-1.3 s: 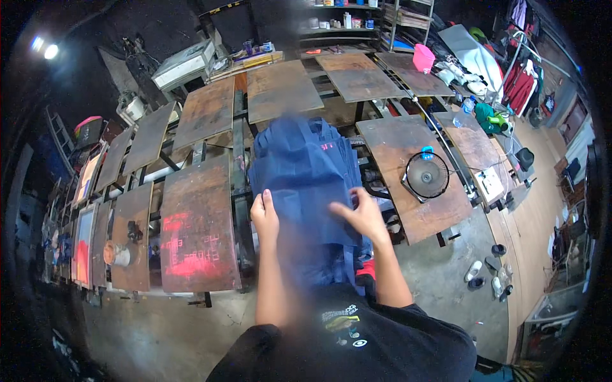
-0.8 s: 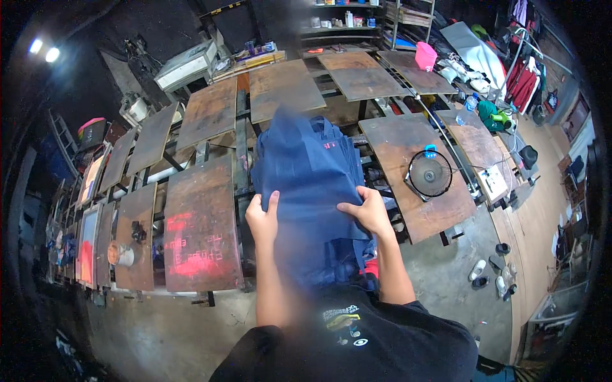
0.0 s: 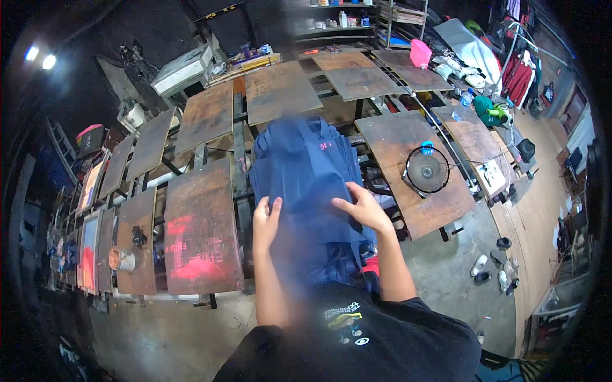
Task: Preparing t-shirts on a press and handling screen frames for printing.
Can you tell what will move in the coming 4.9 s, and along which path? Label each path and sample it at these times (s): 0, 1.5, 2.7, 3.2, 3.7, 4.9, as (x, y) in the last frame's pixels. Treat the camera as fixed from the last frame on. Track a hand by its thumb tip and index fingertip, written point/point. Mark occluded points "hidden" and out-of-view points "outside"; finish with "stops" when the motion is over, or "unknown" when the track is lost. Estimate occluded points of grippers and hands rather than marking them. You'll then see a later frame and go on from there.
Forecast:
navy printed tote bag: (308, 199) (297, 210) (338, 198) (342, 217) (297, 251) (241, 264)
left hand: (278, 199)/(273, 201) (280, 196)/(277, 206) (322, 195)/(324, 192) (320, 242)/(319, 236) (272, 284)/(281, 267) (208, 276)/(207, 268)
right hand: (335, 200)/(342, 188) (306, 231)/(316, 220) (363, 228)/(362, 214) (360, 272)/(349, 254) (345, 232)/(334, 230) (291, 233)/(292, 231)

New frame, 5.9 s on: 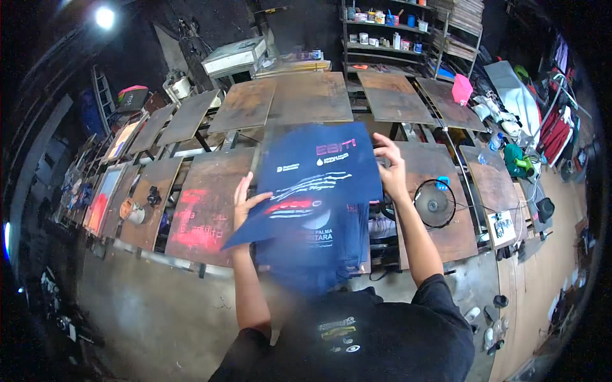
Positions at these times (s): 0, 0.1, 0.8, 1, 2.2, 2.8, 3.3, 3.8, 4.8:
navy printed tote bag: (308, 184) (314, 186) (319, 219) (322, 217) (257, 273) (197, 349) (157, 326) (139, 268) (190, 226)
left hand: (271, 209)/(267, 188) (278, 220)/(270, 198) (283, 243)/(277, 230) (290, 239)/(285, 222) (241, 296)/(200, 280) (199, 355)/(181, 341) (165, 338)/(162, 339) (126, 273)/(122, 265) (173, 251)/(171, 246)
right hand: (372, 163)/(372, 154) (368, 180)/(365, 165) (354, 205)/(362, 204) (356, 202)/(364, 200) (296, 268)/(286, 266) (201, 332)/(195, 336) (168, 315)/(154, 308) (175, 265)/(177, 271) (198, 255)/(203, 250)

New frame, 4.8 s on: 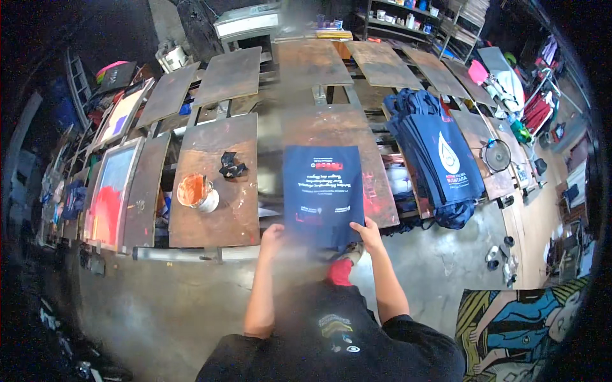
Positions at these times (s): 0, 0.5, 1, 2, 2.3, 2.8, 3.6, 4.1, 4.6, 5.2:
navy printed tote bag: (322, 194) (319, 195) (318, 186) (322, 186) (322, 187) (320, 187) (322, 187) (322, 184) stops
left hand: (288, 234)/(283, 229) (290, 241)/(284, 236) (293, 228)/(284, 224) (295, 229)/(287, 227) (296, 230)/(288, 229) (290, 228)/(284, 230) (292, 229)/(288, 234) (312, 221)/(296, 205) (324, 214)/(305, 200) (320, 221)/(305, 204)
right hand: (350, 225)/(351, 218) (350, 230)/(350, 224) (360, 222)/(360, 217) (366, 220)/(371, 222) (367, 223)/(373, 224) (364, 222)/(371, 223) (365, 223)/(372, 224) (345, 226)/(349, 213) (338, 235)/(343, 217) (288, 212)/(284, 195)

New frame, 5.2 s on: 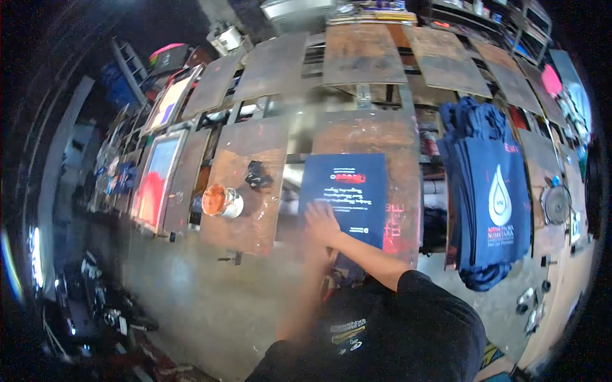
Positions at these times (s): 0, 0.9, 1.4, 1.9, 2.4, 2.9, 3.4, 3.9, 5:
navy printed tote bag: (344, 202) (347, 208) (349, 210) (344, 212) (345, 214) (345, 214) (344, 214) (340, 215) (328, 209)
left hand: (337, 244)/(325, 224) (339, 245)/(323, 226) (338, 244)/(323, 224) (339, 243)/(322, 224) (346, 242)/(330, 224) (307, 240)/(291, 234) (310, 240)/(297, 233) (313, 237)/(302, 230) (195, 294)/(202, 276)
right hand: (307, 229)/(306, 211) (346, 160)/(354, 145) (375, 167)/(382, 154) (339, 227)/(339, 205) (349, 250)/(348, 228) (351, 257)/(353, 231) (354, 257)/(355, 231) (355, 251)/(357, 229) (215, 322)/(205, 302)

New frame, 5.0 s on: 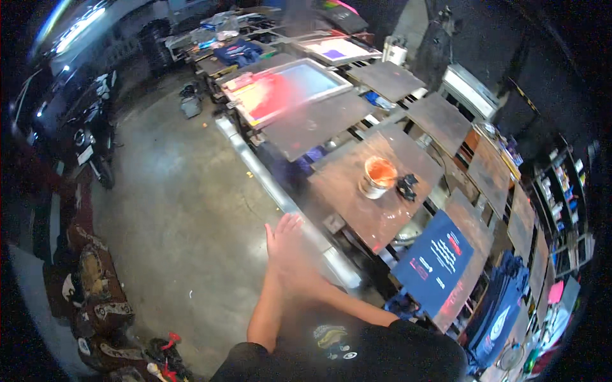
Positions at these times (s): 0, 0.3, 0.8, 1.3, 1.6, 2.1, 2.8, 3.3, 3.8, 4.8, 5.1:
wooden screen frame with red ink: (285, 90) (285, 90) (285, 90) (285, 90) (285, 90) (279, 95) (288, 99) (288, 99) (290, 99) (293, 107) (294, 113)
left hand: (264, 224)/(288, 214) (263, 199)/(281, 191) (251, 159)/(273, 159) (231, 132)/(245, 135) (214, 118)/(224, 119) (222, 101)/(228, 103) (239, 84)/(240, 88) (242, 86)/(239, 94) (242, 81)/(242, 93) (240, 92)/(245, 102) (239, 99)/(243, 108)
right hand: (280, 275)/(284, 245) (266, 224)/(274, 199) (266, 162)/(270, 152) (241, 143)/(242, 138) (247, 122)/(252, 120) (269, 121)/(278, 125) (277, 124)/(283, 131) (270, 128)/(281, 136) (280, 127)/(283, 146) (288, 125)/(285, 133) (293, 134)/(294, 143)

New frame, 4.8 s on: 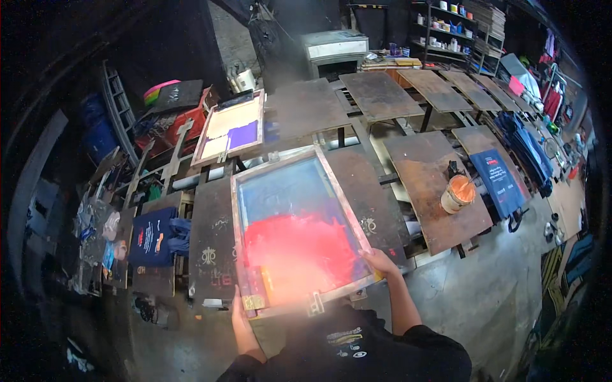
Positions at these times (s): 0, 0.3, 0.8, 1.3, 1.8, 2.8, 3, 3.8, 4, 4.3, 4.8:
wooden screen frame with red ink: (296, 229) (302, 232) (308, 220) (366, 228) (392, 250) (409, 235) (426, 215) (428, 168) (427, 164) (426, 161) (429, 158)
left hand: (236, 283)/(250, 283) (246, 289)/(257, 289) (240, 280)/(253, 278) (267, 268)/(281, 269) (283, 251)/(295, 257) (320, 219)/(330, 229) (339, 202)/(350, 213) (356, 196)/(367, 199) (362, 196)/(373, 198) (371, 194)/(380, 196) (375, 190)/(386, 193)
right hand: (360, 252)/(361, 260) (368, 251)/(371, 254) (379, 263)/(386, 256) (417, 307)/(421, 301) (396, 345)/(403, 344) (405, 322)/(412, 323) (433, 299)/(439, 301) (475, 211)/(478, 217) (478, 198)/(480, 205) (479, 187)/(483, 198) (480, 179)/(487, 189)

